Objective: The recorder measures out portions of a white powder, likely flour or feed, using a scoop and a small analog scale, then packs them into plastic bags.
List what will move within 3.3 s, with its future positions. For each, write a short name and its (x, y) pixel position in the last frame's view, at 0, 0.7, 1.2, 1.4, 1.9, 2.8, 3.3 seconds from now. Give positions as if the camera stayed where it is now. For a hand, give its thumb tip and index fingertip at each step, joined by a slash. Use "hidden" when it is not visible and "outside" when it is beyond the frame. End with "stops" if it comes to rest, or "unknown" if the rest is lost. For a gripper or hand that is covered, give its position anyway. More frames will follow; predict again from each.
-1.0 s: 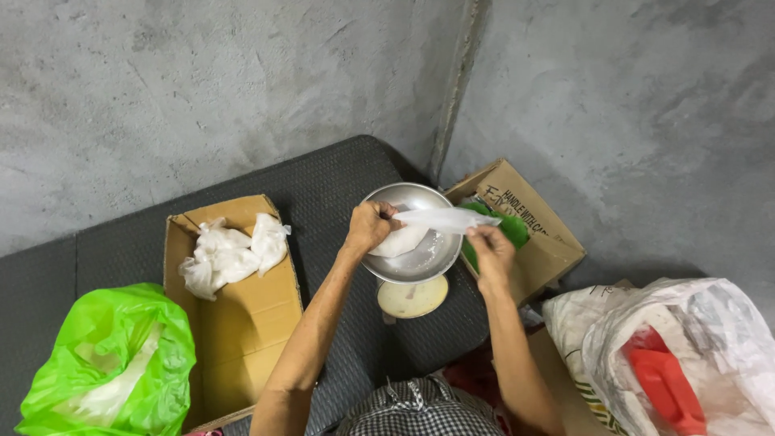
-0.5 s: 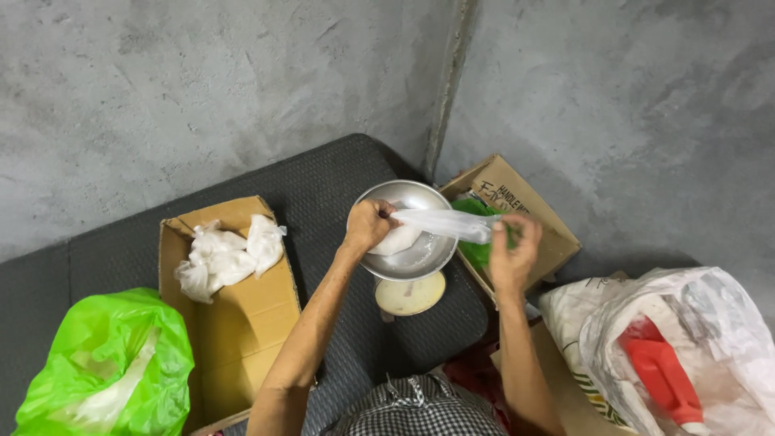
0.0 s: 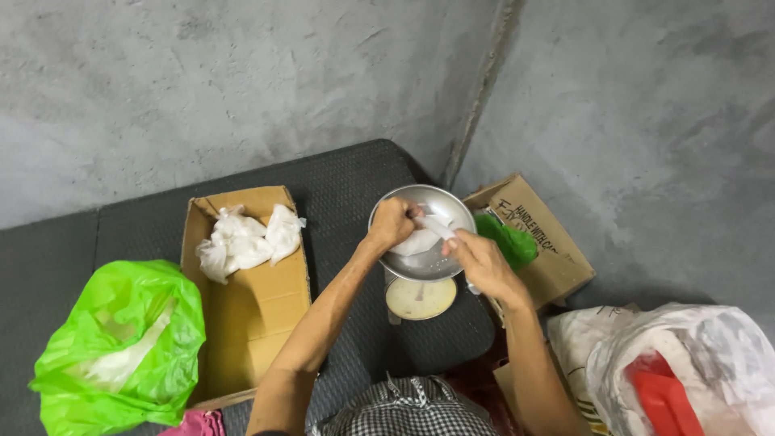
small clear plastic bag of white powder: (420, 237) (448, 262) (420, 255) (419, 255) (423, 255) (421, 253) (418, 243)
left hand: (417, 223)/(419, 216) (452, 238)/(446, 235) (419, 221)/(423, 229) (417, 220)/(423, 230) (418, 230)/(420, 225) (421, 234)/(423, 230) (417, 241)/(409, 232)
right hand: (452, 244)/(446, 254) (458, 220)/(450, 217) (437, 231)/(432, 216) (419, 244)/(422, 228) (427, 233)/(430, 227) (425, 232)/(428, 226) (425, 223)/(422, 217)

